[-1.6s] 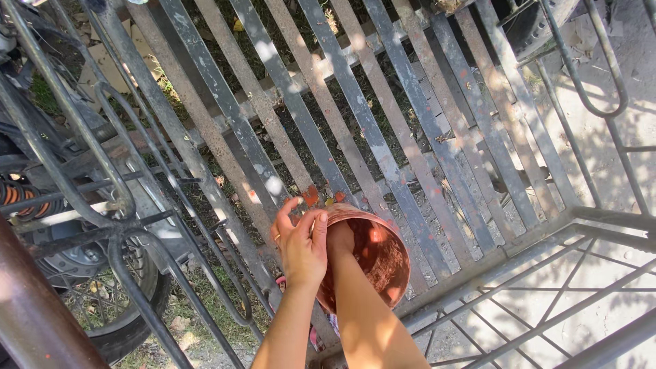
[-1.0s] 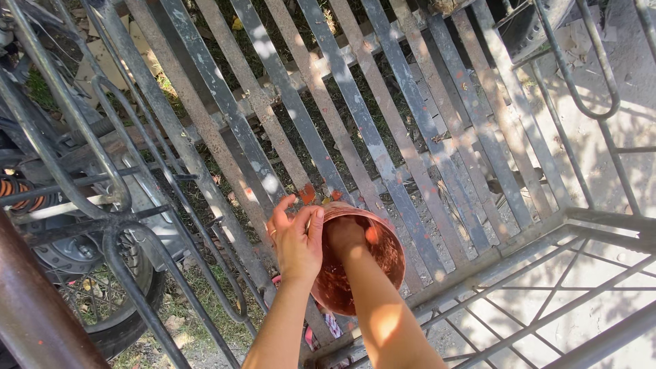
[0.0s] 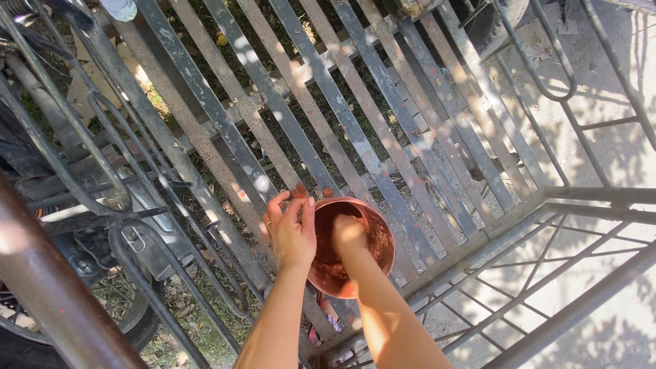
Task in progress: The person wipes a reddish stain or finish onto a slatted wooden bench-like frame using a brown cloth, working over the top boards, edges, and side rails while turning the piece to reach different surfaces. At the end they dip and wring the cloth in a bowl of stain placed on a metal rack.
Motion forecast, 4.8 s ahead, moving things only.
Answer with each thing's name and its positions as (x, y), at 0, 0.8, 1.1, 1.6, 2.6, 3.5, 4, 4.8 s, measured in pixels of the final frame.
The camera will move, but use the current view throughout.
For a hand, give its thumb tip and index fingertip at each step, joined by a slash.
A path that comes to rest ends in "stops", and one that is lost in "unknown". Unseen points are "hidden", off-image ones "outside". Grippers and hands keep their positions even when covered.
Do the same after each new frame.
stain-soaked brown cloth: hidden (375, 225) (406, 243) (365, 203) (343, 203) (343, 209) (347, 211) (346, 215)
round bowl of reddish stain: (346, 247) (351, 241) (347, 233) (351, 225) stops
left hand: (311, 200)/(309, 202) (321, 232)/(328, 195) (351, 240)/(320, 185) (339, 219)/(321, 192) (335, 223)/(334, 180) (336, 189)/(312, 178) (345, 191)/(333, 189) (333, 187)/(316, 190)
right hand: (337, 225)/(338, 220) (402, 208)/(391, 203) (455, 206)/(432, 216) (439, 169)/(425, 175) (370, 183)/(345, 185) (367, 190)/(340, 185) (357, 185)/(339, 186) (347, 195)/(344, 186)

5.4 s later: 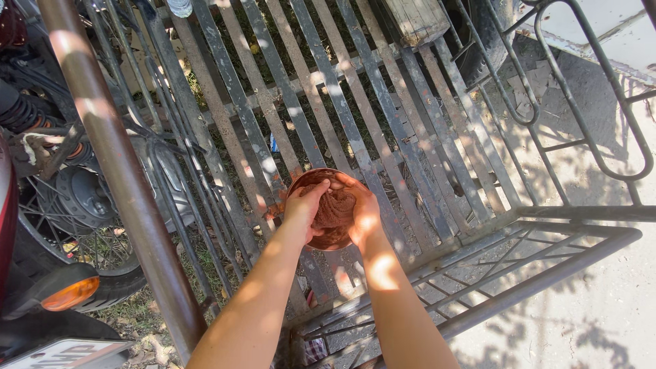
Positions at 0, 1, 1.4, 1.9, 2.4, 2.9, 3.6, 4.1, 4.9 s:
left hand: (327, 183)/(309, 187) (324, 188)/(314, 190) (321, 190)/(313, 190) (324, 174)/(307, 186) (344, 191)/(340, 180) (329, 176)/(323, 176) (340, 173)/(355, 187) (356, 187)/(366, 191) (338, 178)/(320, 169)
right hand: (349, 184)/(337, 177) (334, 192)/(343, 199) (335, 196)/(339, 201) (339, 190)/(347, 181) (356, 174)/(332, 177) (350, 187)/(351, 189) (344, 192)/(356, 200) (339, 208)/(348, 207) (351, 194)/(353, 186)

